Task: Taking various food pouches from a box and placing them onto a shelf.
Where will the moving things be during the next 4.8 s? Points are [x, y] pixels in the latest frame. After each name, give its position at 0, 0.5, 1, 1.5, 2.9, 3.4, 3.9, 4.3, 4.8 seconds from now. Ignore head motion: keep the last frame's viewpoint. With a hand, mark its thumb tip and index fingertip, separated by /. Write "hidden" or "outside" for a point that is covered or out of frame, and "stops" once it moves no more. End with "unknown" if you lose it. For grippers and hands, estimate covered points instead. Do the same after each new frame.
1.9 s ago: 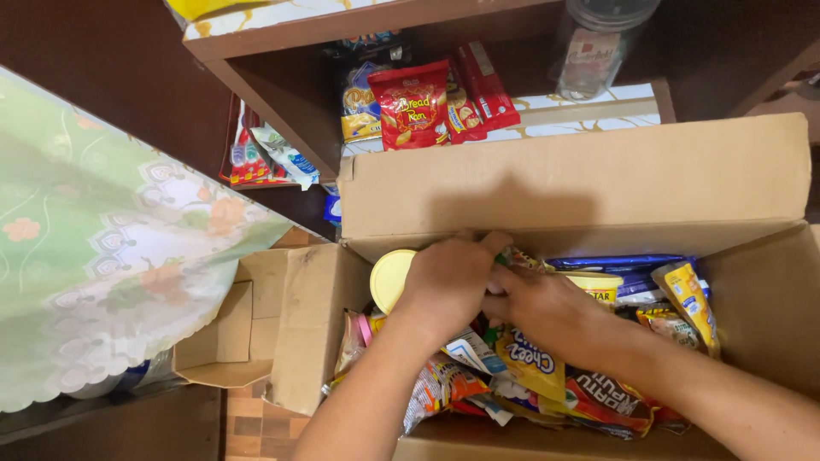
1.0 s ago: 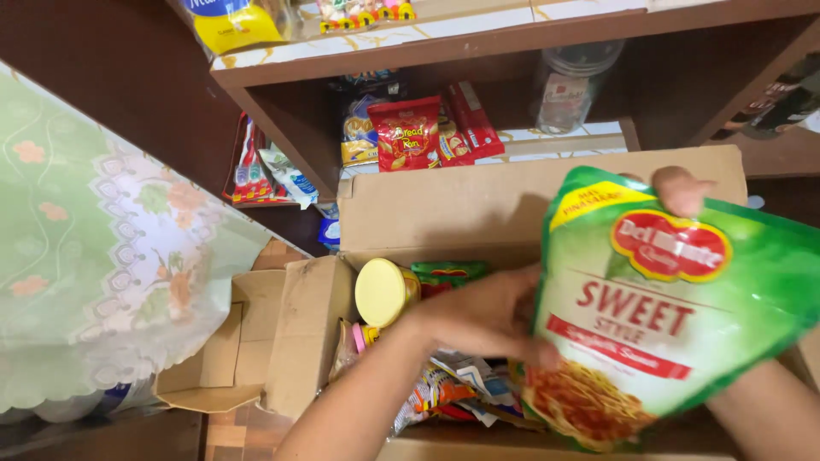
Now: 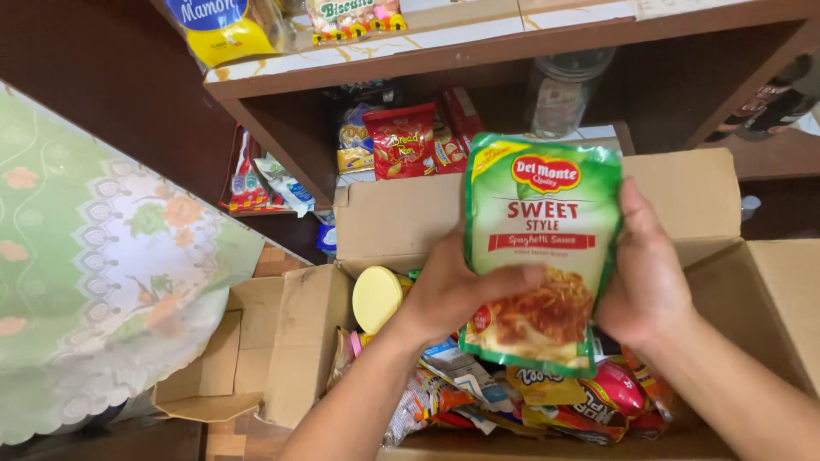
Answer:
Del Monte sweet style spaghetti sauce pouch: [538, 250] [544, 244] [524, 229] [525, 218] [503, 243] [517, 270] [522, 266] [548, 243] [507, 208]
left hand: [541, 288]/[546, 248] [561, 338]/[517, 186] [520, 302]/[511, 199] [522, 315]/[484, 166] [453, 202]/[464, 203] [458, 205]/[469, 207] [468, 211]/[479, 204] [523, 306]/[514, 253] [491, 245]/[488, 224]
right hand: [629, 183]/[569, 185] [582, 218]/[554, 221] [554, 229]/[533, 219] [538, 279]/[524, 217] [515, 328]/[513, 220] [581, 198]/[535, 204] [582, 203]/[536, 214] [640, 171]/[591, 169] [566, 211]/[559, 187]

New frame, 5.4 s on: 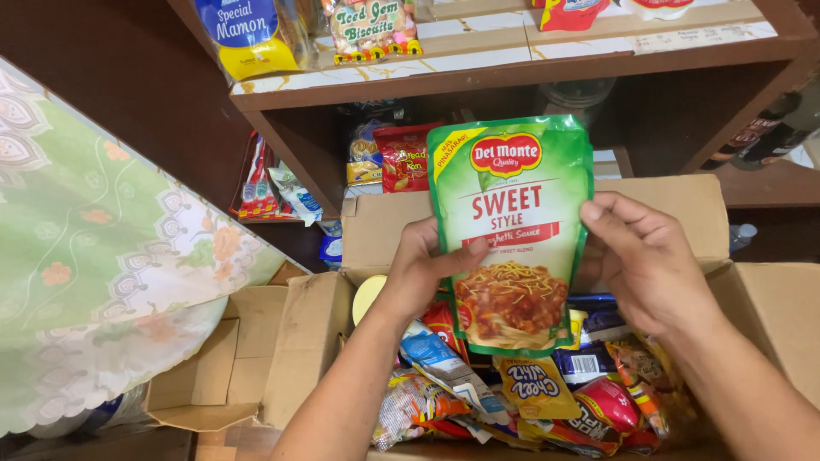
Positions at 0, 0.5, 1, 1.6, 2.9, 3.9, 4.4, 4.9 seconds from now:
Del Monte sweet style spaghetti sauce pouch: [511, 233] [493, 222] [486, 226] [485, 233] [539, 230] [522, 227] [521, 232] [544, 260]
left hand: [482, 248]/[487, 234] [462, 217]/[475, 200] [467, 212]/[474, 196] [477, 219]/[464, 193] [496, 247]/[483, 197] [455, 210]/[492, 215] [472, 219]/[496, 209] [519, 277]/[519, 239]
right hand: [597, 204]/[577, 204] [545, 278]/[544, 190] [540, 283]/[535, 197] [543, 292]/[538, 198] [564, 249]/[547, 224] [547, 273]/[548, 198] [567, 239]/[552, 207] [619, 192]/[588, 173]

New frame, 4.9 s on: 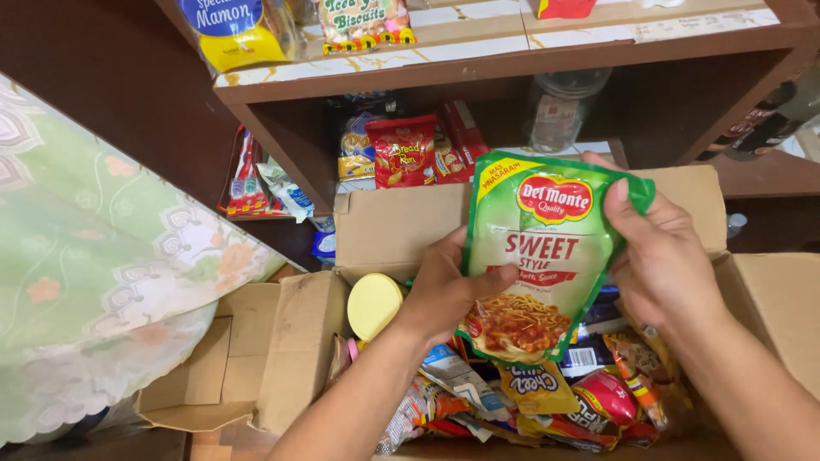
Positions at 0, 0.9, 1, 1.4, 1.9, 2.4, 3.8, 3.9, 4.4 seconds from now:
Del Monte sweet style spaghetti sauce pouch: [541, 256] [500, 233] [488, 228] outside outside outside outside outside outside
left hand: [515, 273]/[514, 235] [498, 268]/[465, 185] [487, 255]/[452, 177] [459, 31]/outside outside [443, 35]/[444, 17] [434, 1]/outside outside [436, 2]/outside
right hand: [618, 186]/[585, 166] [513, 271]/[527, 189] [509, 259]/[530, 167] [508, 48]/outside [505, 15]/outside [460, 31]/[474, 5] outside outside outside

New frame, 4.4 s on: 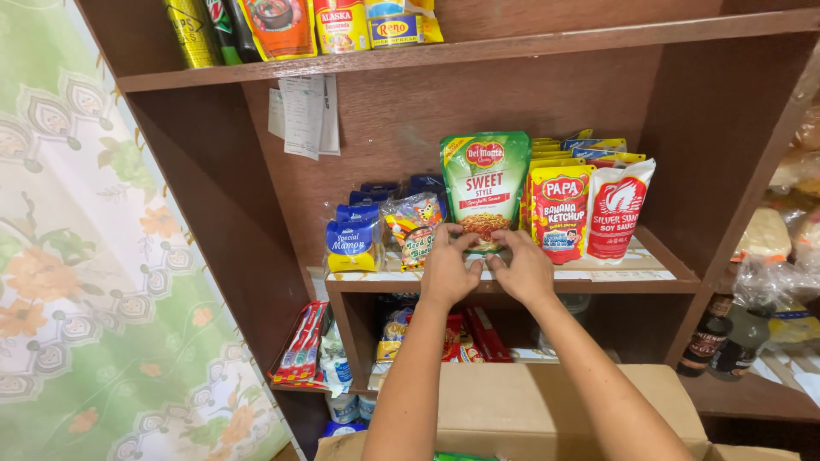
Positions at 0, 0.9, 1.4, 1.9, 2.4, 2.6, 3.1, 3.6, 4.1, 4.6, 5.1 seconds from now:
Del Monte sweet style spaghetti sauce pouch: [484, 190] [486, 186] [488, 185] [488, 277] stops
Del Monte original style tomato sauce pouch: outside outside outside outside outside outside outside [503, 446] [506, 426] [546, 459] [517, 419]
left hand: [479, 263]/[475, 237] [479, 260]/[475, 241] [479, 258]/[478, 247] [520, 339]/[529, 327] outside/[495, 452] outside outside outside outside/[509, 428] [544, 458]/[538, 436] [493, 405]/[481, 382]
right hand: [489, 257]/[496, 236] [489, 258]/[498, 235] [491, 257]/[499, 235] [541, 326]/[539, 313] outside/[515, 450] outside outside outside outside [583, 421]/[562, 420] outside/[513, 428]

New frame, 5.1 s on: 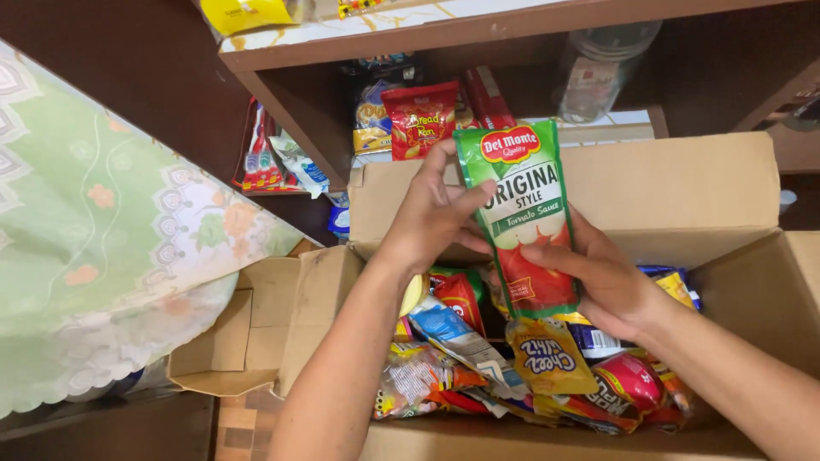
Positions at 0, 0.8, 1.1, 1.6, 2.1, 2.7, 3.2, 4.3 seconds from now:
Del Monte original style tomato sauce pouch: [521, 218] [492, 269] [499, 273] [577, 200] [564, 204] [560, 201] [547, 207] [537, 216]
left hand: [493, 182]/[479, 151] [473, 191]/[466, 199] [498, 189]/[487, 182] [526, 179]/[509, 124] [586, 263]/[558, 176] [560, 267]/[540, 198] [547, 266]/[513, 168] [497, 218]/[493, 216]
right hand: [531, 253]/[520, 203] [496, 323]/[495, 249] [499, 322]/[492, 253] [557, 238]/[547, 205] [603, 198]/[562, 205] [580, 228]/[565, 211] [560, 248]/[546, 210] [550, 267]/[545, 207]

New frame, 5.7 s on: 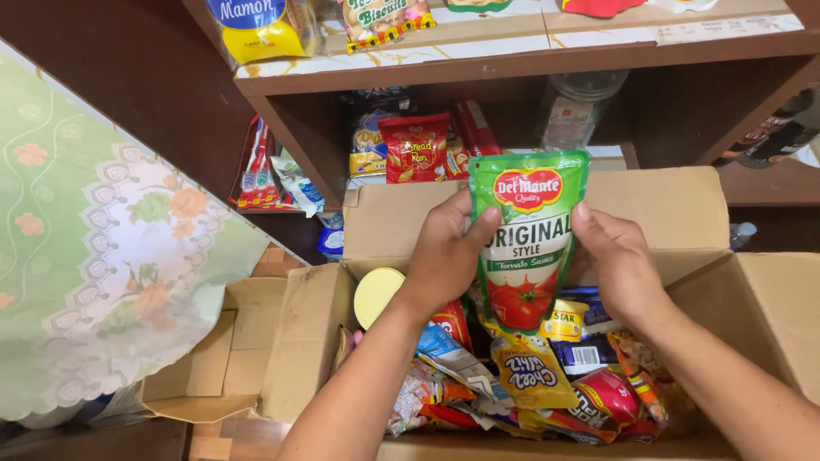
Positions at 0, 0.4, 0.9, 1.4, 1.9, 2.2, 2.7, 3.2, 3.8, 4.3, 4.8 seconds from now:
Del Monte original style tomato sauce pouch: [527, 241] [533, 261] [524, 264] [526, 259] [515, 266] [519, 266] [540, 235] [541, 236] [538, 219] [528, 228] [527, 217]
left hand: [500, 212]/[516, 194] [515, 229]/[530, 212] [515, 220]/[523, 221] [492, 203]/[516, 218] [487, 218]/[470, 168] [516, 299]/[516, 220] [545, 274]/[542, 232] [537, 285]/[526, 231] [491, 220]/[493, 219] [481, 208]/[475, 209] [511, 284]/[510, 226]
right hand: [580, 211]/[546, 225] [586, 202]/[557, 200] [584, 211]/[546, 214] [562, 238]/[536, 213] [520, 272]/[506, 243] [532, 263]/[513, 246] [578, 233]/[549, 230] [557, 254]/[544, 231] [541, 278]/[543, 196] [570, 223]/[543, 194] [552, 243]/[548, 189]

